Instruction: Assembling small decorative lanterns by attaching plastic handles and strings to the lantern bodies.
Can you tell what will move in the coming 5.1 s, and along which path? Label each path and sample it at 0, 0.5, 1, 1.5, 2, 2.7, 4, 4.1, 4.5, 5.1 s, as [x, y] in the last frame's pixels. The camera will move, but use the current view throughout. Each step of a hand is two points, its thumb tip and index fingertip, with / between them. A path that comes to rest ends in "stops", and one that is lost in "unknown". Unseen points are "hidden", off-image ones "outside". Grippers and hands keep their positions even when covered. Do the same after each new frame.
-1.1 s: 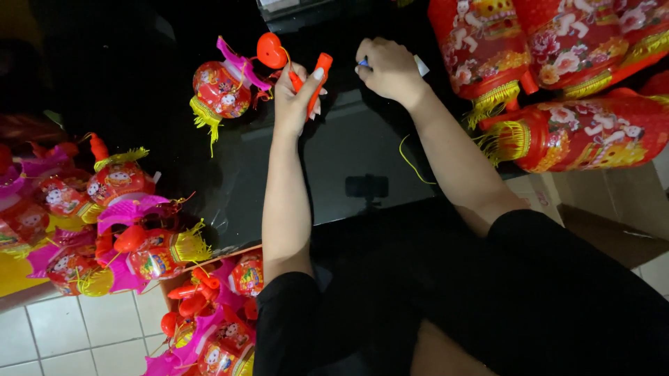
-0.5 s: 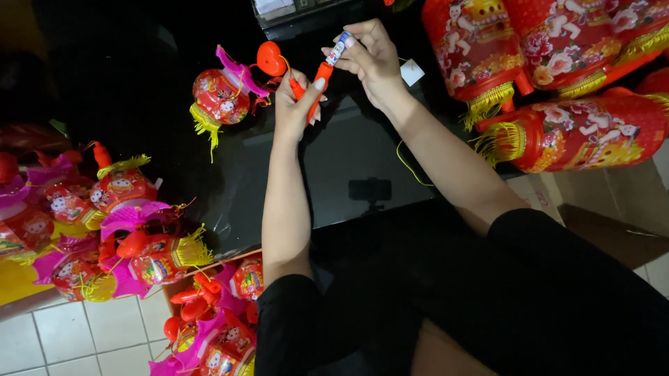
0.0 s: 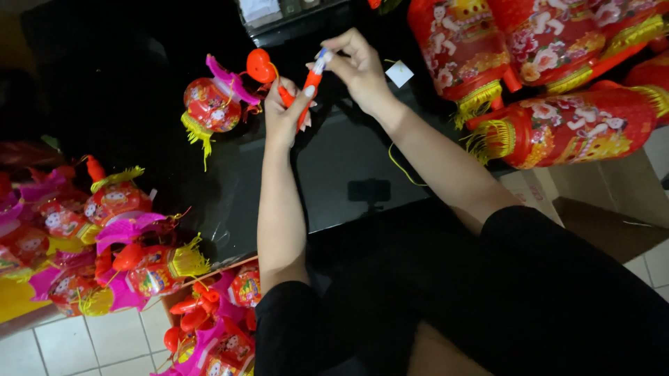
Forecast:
small red lantern with pink roof and yellow tassel: [213, 104] [213, 104] [213, 104] [213, 104] [215, 104] [228, 94] [253, 124] [262, 124] [298, 150] [341, 115]
red plastic handle tube: [309, 96] [308, 90] [311, 96] [319, 92] [325, 94] [324, 92] [349, 122] [359, 117] [383, 121] [374, 99]
blue and white battery: [321, 62] [303, 59] [288, 85] hidden hidden hidden hidden hidden hidden hidden
left hand: [310, 89]/[293, 96] [290, 86]/[288, 84] [270, 77]/[281, 72] [287, 78]/[289, 66] [297, 81]/[292, 63] [302, 82]/[297, 64] [327, 123]/[334, 95] [336, 140]/[342, 104] [293, 165]/[243, 95] [362, 134]/[311, 81]
right hand: [324, 55]/[325, 50] [299, 95]/[297, 71] [317, 99]/[305, 80] [320, 97]/[316, 79] [324, 87]/[322, 88] [318, 100]/[332, 97] [339, 103]/[345, 128] [350, 107]/[347, 129] [382, 116]/[371, 123] [375, 81]/[366, 93]

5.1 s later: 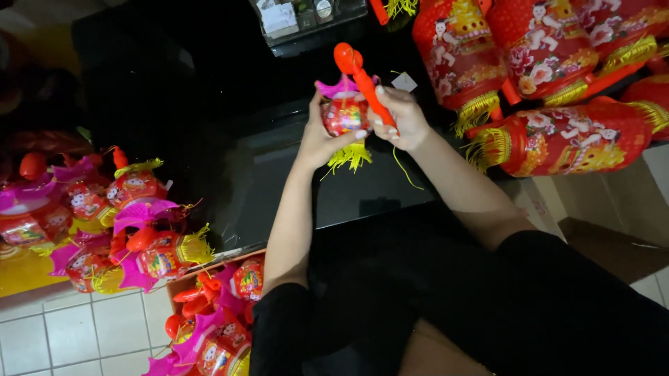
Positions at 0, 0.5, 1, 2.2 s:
small red lantern with pink roof and yellow tassel: [345, 115] [326, 107] [335, 107] [370, 200]
red plastic handle tube: [377, 104] [373, 110] [376, 110] [407, 155]
left hand: [365, 136]/[322, 87] [309, 114]/[307, 94] [322, 124]/[319, 98] [352, 235]/[347, 211]
right hand: [379, 88]/[370, 99] [373, 93]/[356, 104] [372, 87]/[361, 98] [418, 200]/[412, 197]

